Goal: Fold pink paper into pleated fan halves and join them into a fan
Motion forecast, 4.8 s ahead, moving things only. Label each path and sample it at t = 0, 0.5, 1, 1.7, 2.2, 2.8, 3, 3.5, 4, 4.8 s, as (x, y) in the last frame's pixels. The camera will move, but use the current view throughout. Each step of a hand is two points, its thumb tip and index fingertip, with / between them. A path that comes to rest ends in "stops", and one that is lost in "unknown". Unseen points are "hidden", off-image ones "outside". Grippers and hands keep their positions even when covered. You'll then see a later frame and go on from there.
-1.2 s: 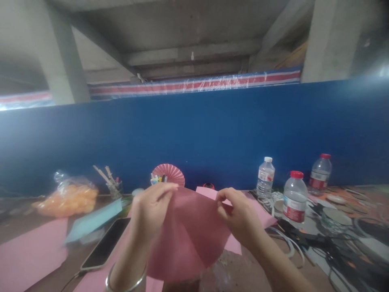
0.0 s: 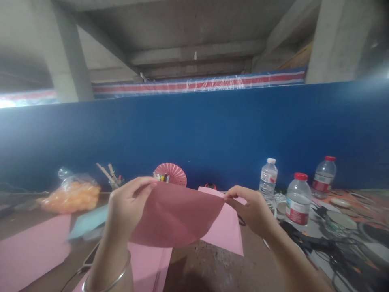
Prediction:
pink paper sheet: (177, 215) (198, 252) (194, 252) (196, 280) (203, 281) (198, 276) (200, 272) (201, 270) stops
left hand: (153, 185)/(155, 183) (178, 200)/(185, 205) (204, 206)/(202, 182) (176, 223)/(181, 216) outside/(226, 254) (215, 249)/(216, 230) (215, 248)/(216, 229) (213, 243)/(216, 227) (214, 243)/(216, 227) (212, 252)/(214, 227)
right hand: (227, 198)/(225, 203) (218, 201)/(199, 209) (205, 210)/(194, 206) (228, 233)/(238, 239) (233, 233)/(235, 235) (233, 228)/(233, 232) (233, 229)/(234, 231) (234, 230)/(234, 233) (235, 231)/(235, 234) (233, 228)/(237, 234)

